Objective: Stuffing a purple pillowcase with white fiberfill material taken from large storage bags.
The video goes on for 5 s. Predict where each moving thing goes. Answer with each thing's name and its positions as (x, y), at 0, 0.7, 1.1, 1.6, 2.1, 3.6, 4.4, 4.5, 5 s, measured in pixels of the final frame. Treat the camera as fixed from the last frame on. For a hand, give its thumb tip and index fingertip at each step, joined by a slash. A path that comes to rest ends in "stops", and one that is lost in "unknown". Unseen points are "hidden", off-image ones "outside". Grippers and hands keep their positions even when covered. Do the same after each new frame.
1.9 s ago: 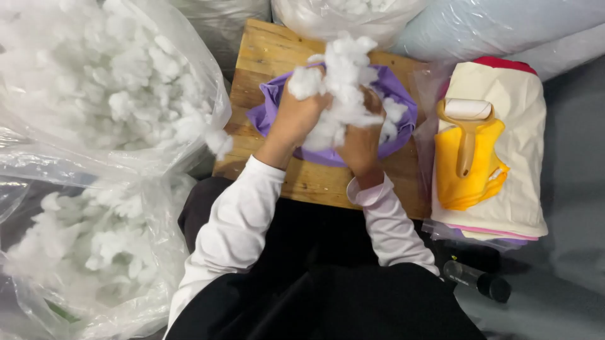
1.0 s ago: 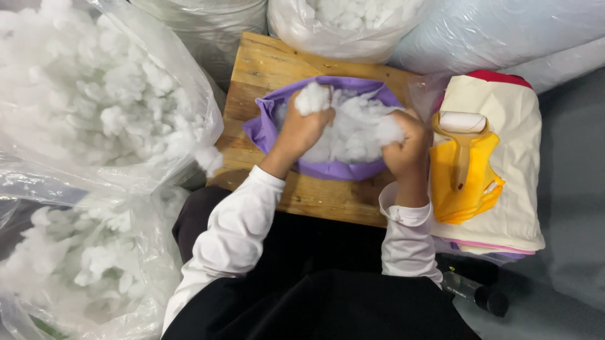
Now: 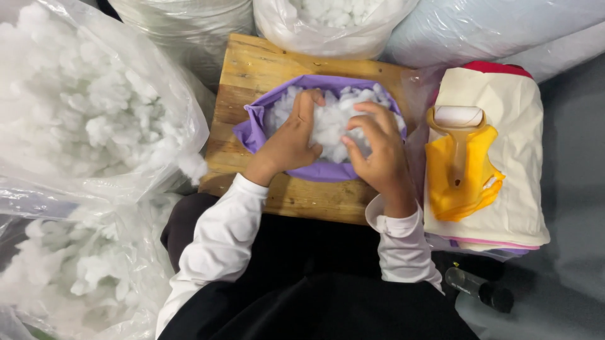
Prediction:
purple pillowcase: (323, 128) (323, 128) (323, 128) (323, 128) (323, 128) (328, 126) (347, 112) (351, 112) (351, 119)
left hand: (322, 146)/(323, 101) (311, 118)/(325, 95) (165, 117)/(197, 105) (308, 140)/(294, 113) (322, 144)/(330, 120) (251, 117)/(259, 93) (233, 69)/(236, 69) (264, 87)/(267, 86) (213, 67)/(217, 58)
right hand: (344, 137)/(347, 128) (343, 132)/(338, 130) (238, 169)/(234, 167) (360, 130)/(366, 130) (337, 147)/(348, 124) (392, 146)/(396, 135) (476, 134)/(471, 127) (442, 131)/(441, 126) (498, 144)/(489, 136)

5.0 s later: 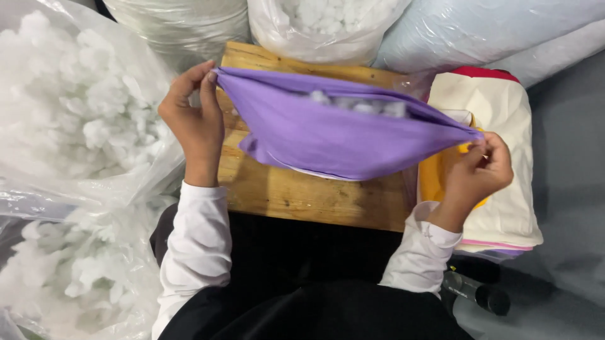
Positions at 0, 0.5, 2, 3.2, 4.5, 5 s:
purple pillowcase: (340, 123) (339, 127) (328, 138) (323, 123) (325, 141) (325, 137)
left hand: (207, 74)/(211, 65) (231, 76)/(227, 61) (255, 118)/(259, 111) (201, 93)/(209, 80) (308, 160)/(307, 128) (312, 141)/(315, 122)
right hand: (483, 147)/(474, 139) (466, 141)/(459, 135) (402, 147)/(400, 148) (464, 141)/(453, 141) (340, 171)/(330, 141) (327, 141)/(319, 111)

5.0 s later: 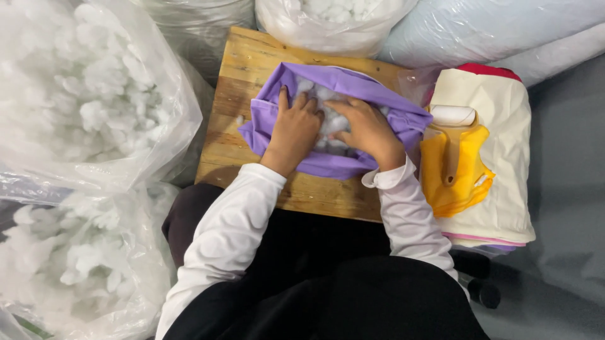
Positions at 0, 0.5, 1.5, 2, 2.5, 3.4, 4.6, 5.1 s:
clump of white fiberfill: hidden hidden hidden (186, 89) (161, 64) (151, 76) (386, 120) (350, 113)
left hand: (317, 134)/(320, 115) (313, 136)/(314, 117) outside (12, 134)/(19, 126) (138, 75)/(96, 55) (168, 131)/(27, 46) (343, 140)/(302, 53) (370, 113)/(361, 95)
right hand: (333, 135)/(326, 104) (339, 154)/(336, 147) (34, 127)/(5, 99) (172, 154)/(187, 137) (156, 119)/(146, 95) (130, 71)/(120, 60) (275, 112)/(286, 79) (358, 140)/(369, 133)

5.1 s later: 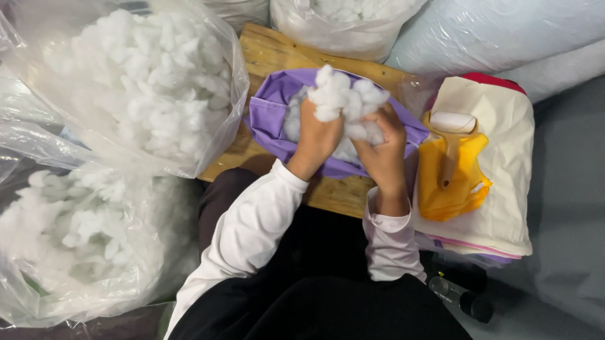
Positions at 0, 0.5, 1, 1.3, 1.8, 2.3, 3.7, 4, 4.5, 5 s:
purple pillowcase: (333, 123) (333, 123) (333, 123) (333, 123) (333, 123) (333, 123) (333, 123) (331, 119) (340, 118) (348, 124)
clump of white fiberfill: (345, 102) (341, 117) (329, 100) (305, 88) (338, 128) (276, 80) (342, 132) hidden hidden hidden
left hand: (365, 104)/(358, 87) (336, 123)/(336, 106) (334, 97)/(329, 79) (334, 105)/(327, 78) (339, 132)/(334, 110) (290, 72)/(280, 79) (345, 136)/(347, 124) (325, 147)/(326, 125) (282, 114)/(260, 79) (271, 67)/(262, 53)
right hand: (349, 127)/(360, 121) (344, 142)/(347, 131) (350, 111)/(369, 117) (382, 118)/(383, 113) (319, 131)/(317, 124) (325, 109)/(338, 73) (355, 109)/(349, 89) (385, 111)/(382, 93) (414, 138)/(398, 135) (456, 143)/(450, 131)

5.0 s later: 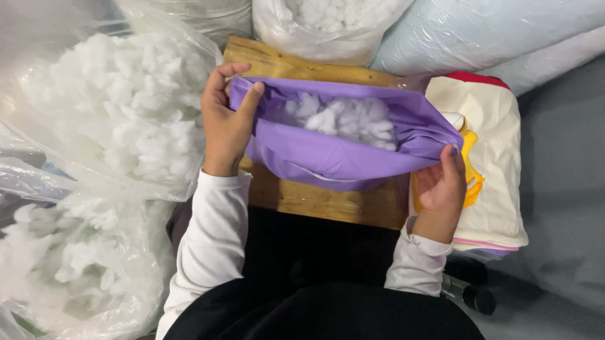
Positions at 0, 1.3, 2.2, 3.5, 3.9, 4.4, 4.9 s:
clump of white fiberfill: hidden hidden hidden hidden hidden (146, 101) (248, 76)
left hand: (259, 84)/(249, 70) (304, 118)/(305, 106) (302, 111)/(305, 79) (83, 97)/(76, 83) (132, 131)/(134, 106) (149, 133)/(107, 74) (142, 105)/(31, 79)
right hand: (448, 144)/(441, 132) (388, 142)/(386, 126) (363, 158)/(353, 140) (180, 149)/(156, 108) (170, 145)/(157, 133) (135, 109)/(139, 100) (237, 107)/(245, 73)

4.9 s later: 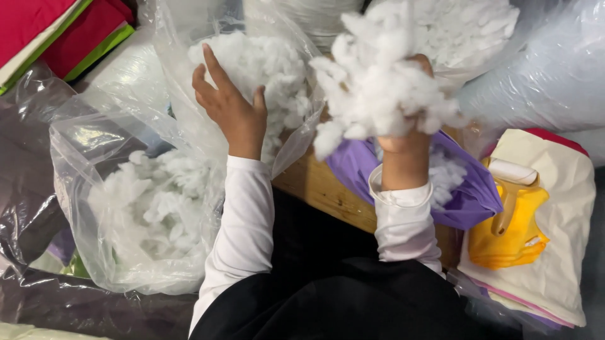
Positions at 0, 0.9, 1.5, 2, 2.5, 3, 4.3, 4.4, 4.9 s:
clump of white fiberfill: (383, 80) (491, 151) (410, 125) (407, 129) (399, 126) (353, 102) (386, 122) (354, 103) (365, 103)
left hand: (260, 89)/(204, 49) (436, 154)/(420, 81) (402, 127)/(396, 100) (398, 125)/(392, 109) (399, 130)/(396, 115) (382, 127)/(381, 111) (381, 115)/(376, 105) (357, 96)/(362, 102) (373, 98)/(375, 92)
right hand: (368, 103)/(377, 78) (444, 154)/(470, 135) (439, 162)/(436, 155) (447, 158)/(453, 149) (443, 172)/(466, 154) (438, 151)/(442, 130) (445, 147)/(445, 153) (450, 137)/(451, 141) (408, 126)/(406, 116)

